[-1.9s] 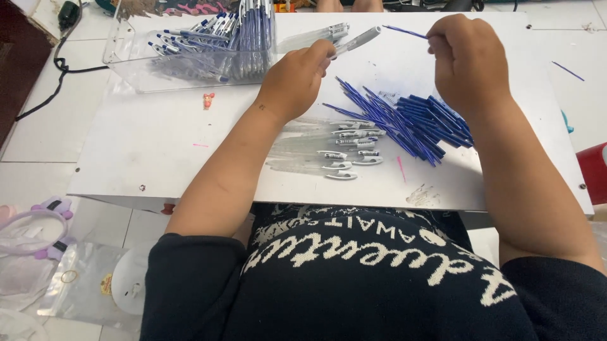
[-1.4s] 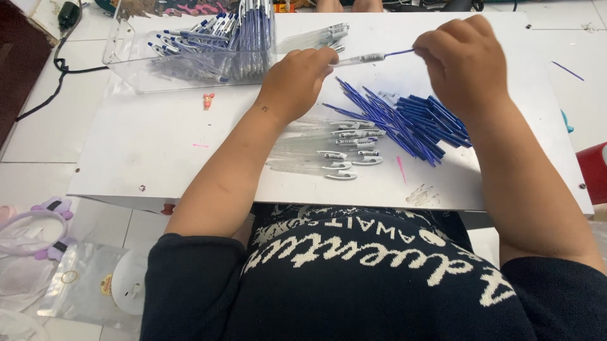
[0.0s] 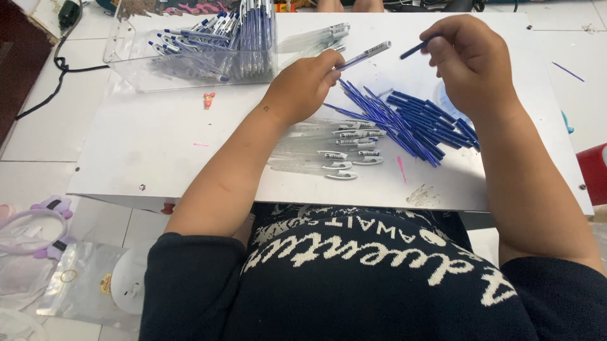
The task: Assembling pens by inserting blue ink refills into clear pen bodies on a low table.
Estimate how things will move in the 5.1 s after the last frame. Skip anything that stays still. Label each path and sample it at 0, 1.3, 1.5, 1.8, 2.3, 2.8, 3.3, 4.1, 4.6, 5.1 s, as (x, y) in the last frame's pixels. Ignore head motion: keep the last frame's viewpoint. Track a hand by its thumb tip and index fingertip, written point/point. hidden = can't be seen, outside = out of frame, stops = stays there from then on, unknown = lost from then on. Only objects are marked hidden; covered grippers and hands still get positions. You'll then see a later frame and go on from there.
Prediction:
clear pen barrel: (353, 61) (356, 76) (356, 62) (359, 69) (283, 42) (215, 18) hidden hidden hidden hidden
thin blue ink refill: (349, 63) (352, 77) (351, 63) (355, 71) hidden hidden hidden hidden hidden hidden
dark blue pen plunger: (416, 48) (408, 50) (407, 50) (399, 64) hidden hidden hidden hidden hidden hidden
clear pen barrel: hidden hidden hidden hidden (331, 122) (331, 122) (331, 122) (341, 111) (337, 83) (341, 83)
left hand: (335, 73)/(336, 70) (342, 79)/(347, 77) (336, 71)/(342, 65) (340, 77)/(345, 71) (296, 22)/(296, 11) (220, 30)/(217, 38) (301, 49)/(295, 42) (332, 109)/(335, 112) (323, 82)/(329, 91) (328, 82)/(335, 88)
right hand: (435, 44)/(425, 42) (396, 76)/(401, 67) (426, 47)/(423, 46) (410, 56)/(408, 69) (460, 16)/(457, 14) (443, 41)/(443, 47) (436, 45)/(436, 53) (391, 86)/(388, 79) (396, 92)/(392, 94) (390, 75)/(388, 74)

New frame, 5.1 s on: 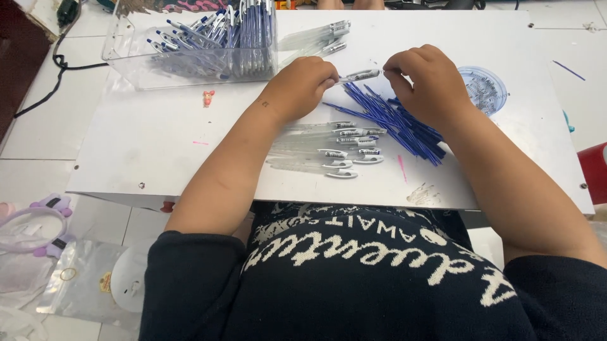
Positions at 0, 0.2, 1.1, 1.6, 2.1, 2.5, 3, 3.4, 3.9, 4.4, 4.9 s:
clear pen barrel: (341, 80) (344, 78) (341, 69) (339, 54) (337, 64) (342, 65) (341, 65) (342, 66) (344, 69) (352, 78) (360, 61)
thin blue ink refill: hidden hidden hidden (398, 61) (402, 56) (372, 53) (348, 63) (349, 63) (347, 69) (350, 79) (356, 62)
dark blue pen plunger: hidden hidden hidden hidden hidden hidden hidden (407, 51) (396, 56) (386, 72) (396, 54)
left hand: (329, 79)/(335, 85) (330, 79)/(335, 83) (325, 74)/(329, 79) (309, 70)/(324, 66) (314, 71)/(324, 71) (326, 70)/(330, 72) (324, 72)/(327, 76) (326, 72)/(329, 75) (327, 74)/(333, 76) (343, 81)/(345, 81) (342, 66)/(346, 66)
right hand: (391, 72)/(389, 71) (384, 77)/(382, 61) (376, 105)/(377, 104) (410, 65)/(406, 69) (424, 52)/(417, 59) (408, 49)/(424, 3) (416, 95)/(412, 97) (417, 61)/(414, 58) (416, 53)/(407, 54) (396, 71)/(389, 59) (412, 49)/(410, 34)

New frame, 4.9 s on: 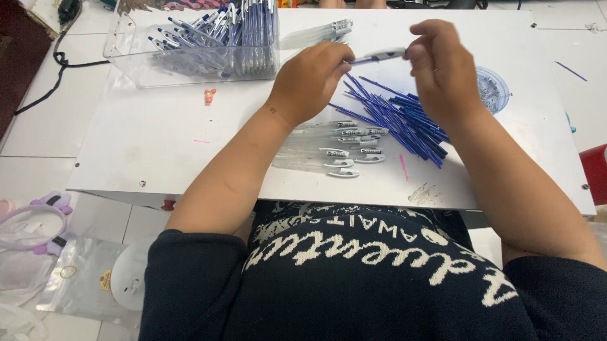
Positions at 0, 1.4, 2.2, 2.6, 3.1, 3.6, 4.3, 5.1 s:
clear pen barrel: (319, 124) (319, 124) (326, 118) (330, 109) (335, 89) (339, 69) (323, 51) (328, 57)
thin blue ink refill: hidden hidden hidden hidden hidden hidden (400, 50) (363, 30)
left hand: (346, 65)/(349, 65) (233, 14)/outside (323, 124)/(331, 121) (334, 116)/(332, 111) (345, 93)/(345, 91) (343, 75)/(341, 70) (331, 57)/(326, 49) (334, 63)/(330, 58)
right hand: (416, 48)/(414, 33) (447, 33)/(454, 19) (392, 91)/(395, 87) (386, 94)/(387, 94) (380, 83)/(376, 82) (383, 80)/(384, 72) (411, 53)/(407, 54) (407, 48)/(429, 11)

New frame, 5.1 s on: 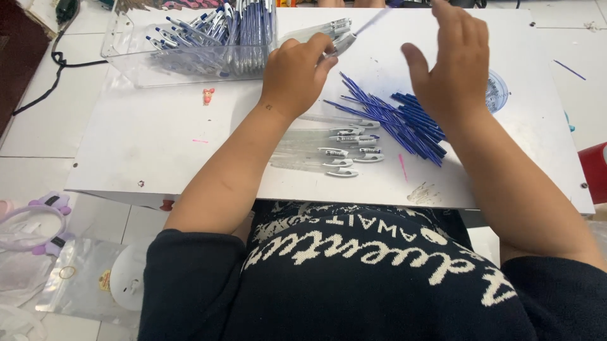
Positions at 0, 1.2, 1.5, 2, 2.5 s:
clear pen barrel: (327, 55) (341, 74) (343, 73) (347, 81) hidden
thin blue ink refill: (362, 28) (344, 74) (344, 73) (350, 80) hidden
dark blue pen plunger: hidden (381, 72) (394, 68) hidden hidden
left hand: (333, 61)/(329, 57) (348, 80)/(345, 76) (349, 78)/(346, 75) (355, 85)/(350, 83) outside
right hand: (407, 46)/(429, 8) (384, 71)/(384, 70) (386, 70)/(389, 54) (388, 71)/(393, 75) (432, 31)/(442, 10)

